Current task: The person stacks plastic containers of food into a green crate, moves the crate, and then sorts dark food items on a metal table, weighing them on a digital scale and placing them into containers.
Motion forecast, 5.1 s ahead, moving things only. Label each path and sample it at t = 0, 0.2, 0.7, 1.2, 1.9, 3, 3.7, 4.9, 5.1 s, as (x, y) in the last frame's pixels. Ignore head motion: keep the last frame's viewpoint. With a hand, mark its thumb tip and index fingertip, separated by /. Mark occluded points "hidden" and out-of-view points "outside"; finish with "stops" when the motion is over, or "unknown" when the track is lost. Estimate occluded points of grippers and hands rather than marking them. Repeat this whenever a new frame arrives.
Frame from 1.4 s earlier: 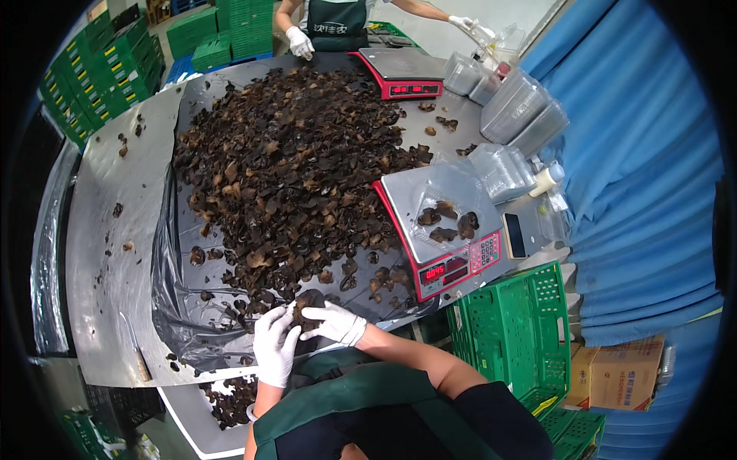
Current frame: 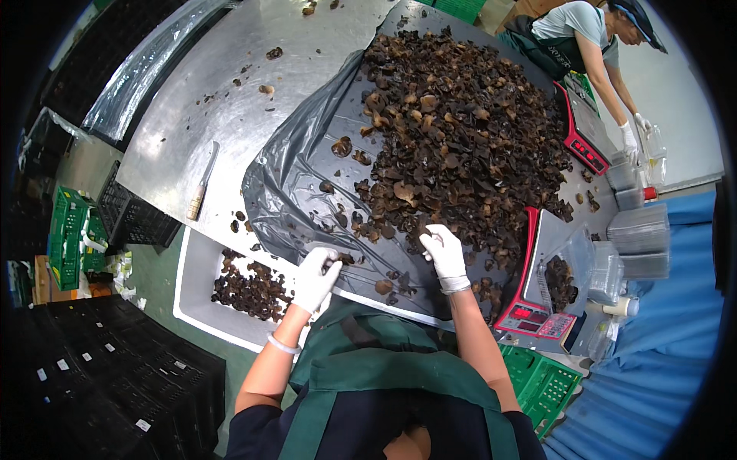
dark brown wood ear mushroom piece: (418, 238) (423, 251) (433, 279) (423, 257) (405, 272) hidden hidden hidden hidden
small dark mushroom scraps: (342, 259) (354, 277) (372, 277) (387, 285) hidden (270, 255) (269, 248) stops
left hand: (339, 265)/(335, 259) (350, 282)/(347, 275) (370, 281)/(368, 275) (382, 291)/(387, 282) (402, 285)/(402, 267) (275, 257)/(266, 243) (400, 268)/(403, 241) (386, 247)/(392, 239) (366, 224)/(374, 218)
right hand: (416, 238)/(417, 232) (358, 263)/(358, 245) (442, 272)/(431, 266) (414, 257)/(418, 244) (419, 251)/(393, 252) (420, 220)/(434, 191) (436, 239)/(444, 216) (417, 269)/(420, 256) (423, 264)/(420, 257)

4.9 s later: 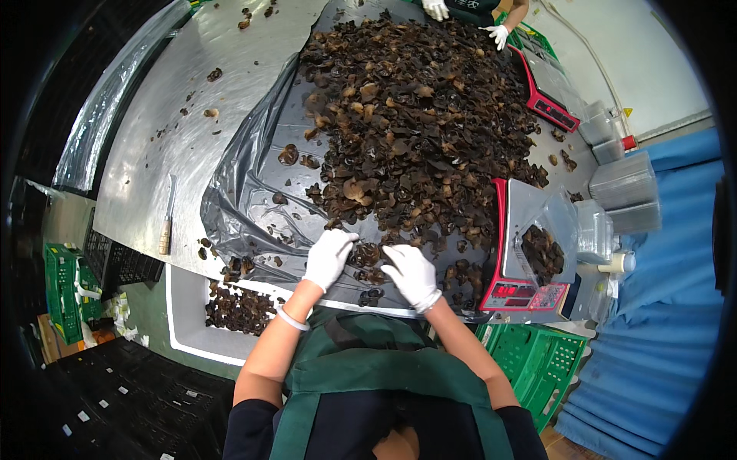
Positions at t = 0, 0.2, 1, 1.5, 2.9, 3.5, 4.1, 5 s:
handful of brown wood ear mushrooms: (368, 254) (368, 254) (412, 256) hidden (547, 256) (541, 240) (546, 256) (546, 256)
small clump of black mushrooms: hidden hidden (322, 246) (305, 259) (305, 269) hidden hidden hidden
left hand: (352, 246)/(356, 237) (327, 228)/(334, 220) (325, 254)/(317, 240) (287, 254)/(306, 246) (304, 278)/(300, 256) (256, 277)/(258, 267) (285, 217)/(278, 197) (319, 253)/(315, 232)
right hand: (387, 263)/(387, 250) (393, 257)/(388, 251) (420, 250)/(409, 244) (372, 295)/(364, 277) (561, 245)/(564, 246) (551, 232)/(551, 230) (368, 192)/(380, 148) (395, 259)/(396, 242)

